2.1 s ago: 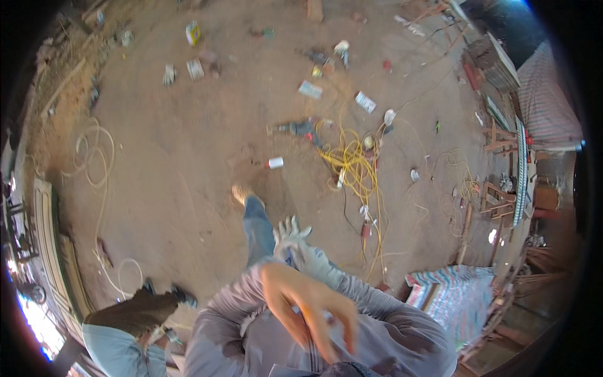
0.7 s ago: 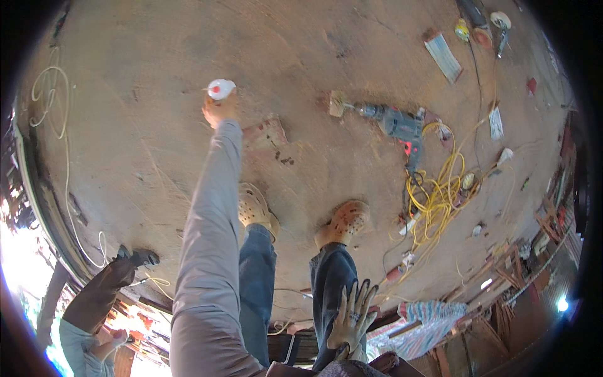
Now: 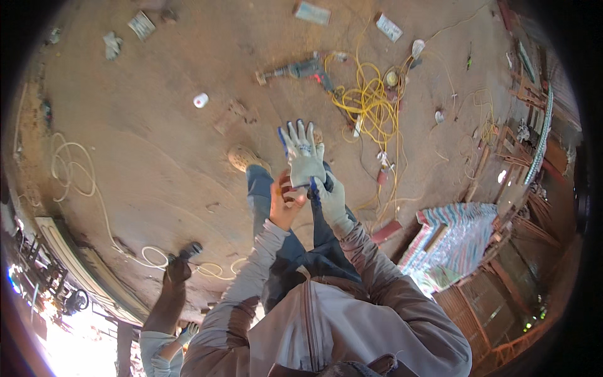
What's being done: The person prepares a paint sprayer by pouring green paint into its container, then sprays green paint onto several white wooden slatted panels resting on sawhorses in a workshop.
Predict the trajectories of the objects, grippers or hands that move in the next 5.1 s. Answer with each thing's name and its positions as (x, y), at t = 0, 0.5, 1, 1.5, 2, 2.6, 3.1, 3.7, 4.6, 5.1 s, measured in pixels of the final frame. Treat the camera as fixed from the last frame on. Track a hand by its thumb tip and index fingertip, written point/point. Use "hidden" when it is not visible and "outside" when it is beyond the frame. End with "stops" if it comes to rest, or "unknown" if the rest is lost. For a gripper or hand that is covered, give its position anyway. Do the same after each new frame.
yellow air hose: hidden (444, 69) (444, 69) (444, 69) (444, 69) (444, 69) (444, 69) (458, 44) hidden hidden
left hand: (304, 195)/(290, 174) (316, 227)/(320, 219) (347, 186)/(339, 183) (436, 60)/(441, 67) outside unknown
right hand: (312, 178)/(312, 182) (338, 247)/(337, 232) (374, 211)/(380, 209) (483, 98)/(482, 96) unknown

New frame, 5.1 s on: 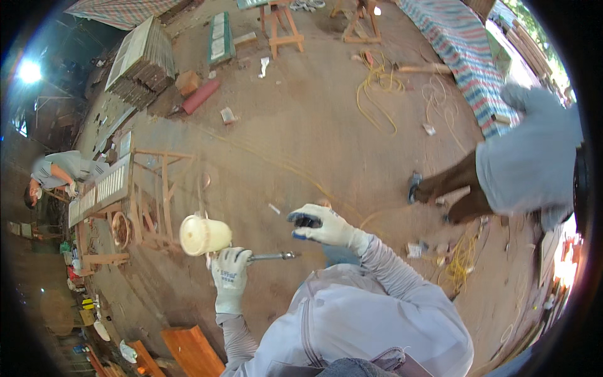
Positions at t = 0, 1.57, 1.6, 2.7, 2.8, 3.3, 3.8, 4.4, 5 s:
paint spray gun with cream cup: (216, 242) outside outside outside outside outside outside stops
round yellow cup lid: (193, 236) outside outside outside outside outside outside outside outside
yellow air hose: (375, 216) (267, 12) (268, 11) (267, 21) (265, 19) (258, 27) (260, 30) (257, 29) hidden
left hand: (248, 261)/(249, 253) (247, 50)/(245, 53) (243, 52)/(240, 55) (266, 69)/(267, 74) (259, 65)/(261, 70) (203, 70)/(204, 73) (173, 79)/(175, 82) (185, 65)/(186, 68) (191, 42)/(191, 45)
right hand: (296, 234)/(293, 221) outside outside (256, 8)/(258, 6) (256, 5)/(258, 4) (259, 4)/(260, 5) (263, 7)/(267, 8) (264, 11)/(267, 13) (253, 14)/(257, 16)

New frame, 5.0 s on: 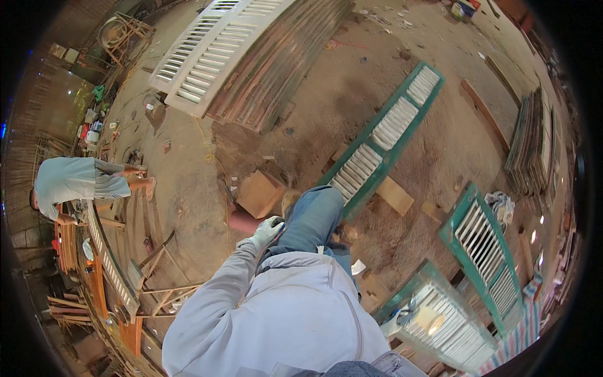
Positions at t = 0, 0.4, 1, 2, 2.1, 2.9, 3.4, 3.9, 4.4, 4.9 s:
cut-open plastic jug of green paint: (458, 11) (458, 11) (458, 11) (458, 11) (458, 11) (458, 11) (458, 11) (457, 12) (454, 0) outside
wooden stirring stick: hidden hidden hidden hidden hidden hidden (463, 7) (461, 11) outside outside
left hand: (282, 225)/(282, 221) (268, 195)/(264, 196) (342, 44)/(340, 45) outside outside outside outside (454, 9)/(454, 10) (454, 1)/(452, 1) outside
right hand: (405, 281)/(405, 283) (409, 238)/(410, 242) (411, 136)/(410, 143) (460, 65)/(458, 67) (463, 61)/(461, 63) (485, 35)/(484, 36) (465, 11)/(466, 13) (459, 16)/(458, 17) (459, 5)/(459, 6) outside

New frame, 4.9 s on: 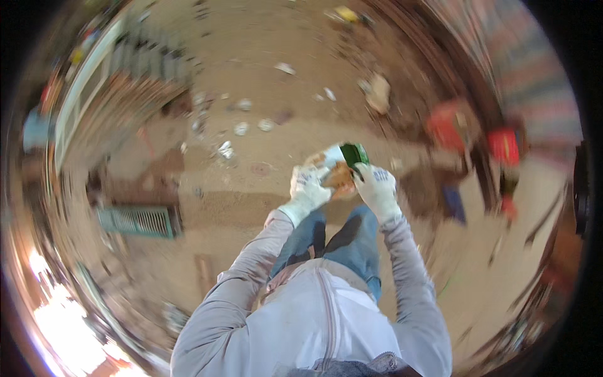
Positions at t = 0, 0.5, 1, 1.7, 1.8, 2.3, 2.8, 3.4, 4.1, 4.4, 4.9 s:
cut-open plastic jug of green paint: (339, 168) (192, 182) (123, 191) (79, 196) (77, 198) (71, 194) (84, 187) (102, 172) (96, 174) stops
wooden stirring stick: (357, 168) (191, 164) (108, 180) (69, 193) (68, 194) (75, 189) (79, 185) (100, 169) hidden hidden hidden
left hand: (335, 187)/(331, 169) (196, 192)/(184, 183) (124, 196)/(121, 196) (78, 197)/(78, 200) (76, 197)/(77, 200) (72, 193)/(73, 196) (79, 190)/(81, 192) (88, 220)/(91, 220) (76, 249)/(78, 247) (82, 273)/(82, 272) (77, 263)/(78, 266)
right hand: (357, 174)/(358, 168) (203, 157)/(203, 152) (119, 173)/(121, 170) (76, 187)/(77, 185) (74, 189)/(75, 187) (69, 196)/(72, 191) (83, 187)/(85, 183) (102, 173)/(104, 169) (78, 167)/(79, 167) (75, 182)/(76, 179) (62, 219)/(61, 216)

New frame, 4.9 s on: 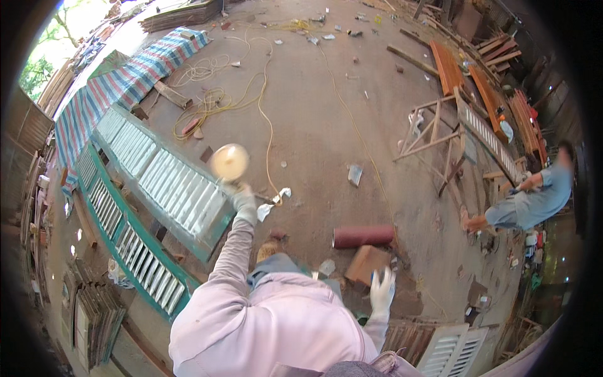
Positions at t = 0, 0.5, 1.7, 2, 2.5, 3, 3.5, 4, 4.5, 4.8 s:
paint spray gun with cream cup: (230, 174) (394, 224) (374, 270) (372, 266) (354, 189) (289, 136) (277, 131) (293, 133) (289, 137) (280, 142)
round yellow cup lid: (229, 161) (424, 240) (395, 266) (408, 277) (380, 283) (385, 256) (379, 239) (386, 257) (377, 248) (374, 248)
yellow air hose: (269, 156) hidden (390, 195) (377, 190) (343, 144) (281, 99) (264, 98) (267, 106) stops
left hand: (239, 182)/(232, 176) (372, 224)/(378, 203) (377, 256)/(395, 258) (368, 252)/(379, 248) (345, 186)/(347, 181) (284, 149)/(273, 143) (275, 145)/(262, 146) (289, 148)/(275, 147) (286, 151)/(274, 151) (279, 157)/(268, 158)
right hand: (375, 273)/(386, 268) (390, 235)/(425, 228) (392, 260)/(381, 266) (403, 274)/(396, 275) (383, 283)/(378, 279) (391, 253)/(386, 251) (387, 233)/(380, 231) (394, 251)/(386, 251) (385, 241)/(376, 240) (382, 239)/(373, 239)

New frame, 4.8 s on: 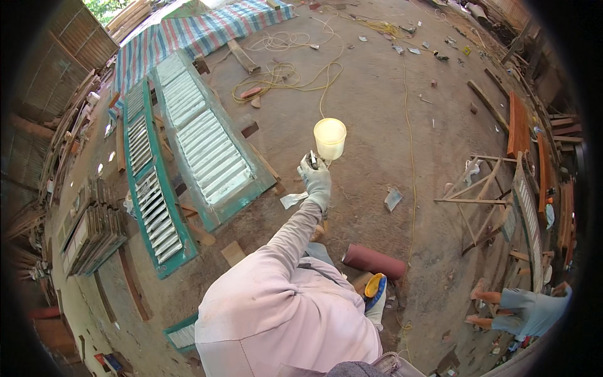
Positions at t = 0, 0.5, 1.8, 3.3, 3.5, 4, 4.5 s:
paint spray gun with cream cup: (325, 145) (326, 149) (354, 262) (337, 285) (340, 286) (370, 255) (379, 229)
round yellow cup lid: (373, 286) (366, 286) outside stops
cut-open plastic jug of green paint: (336, 347) (336, 347) (336, 347) (336, 338) (344, 338) (398, 314) (417, 271)
yellow air hose: (322, 100) (326, 101) (380, 210) (379, 248) (383, 239) (373, 170) (347, 154)
wooden stirring stick: hidden hidden hidden (339, 334) (347, 333) (412, 300) (421, 242)
left hand: (318, 160)/(307, 156) (319, 162)/(308, 159) (351, 253)/(359, 253) (339, 281)/(347, 276) (344, 279)/(354, 276) (359, 245)/(370, 235) (361, 224)/(370, 205)
right hand: (385, 281)/(378, 275) (376, 281)/(368, 279) outside (325, 336)/(324, 338) (331, 339)/(331, 342) (394, 324)/(399, 324) (410, 276)/(420, 277)

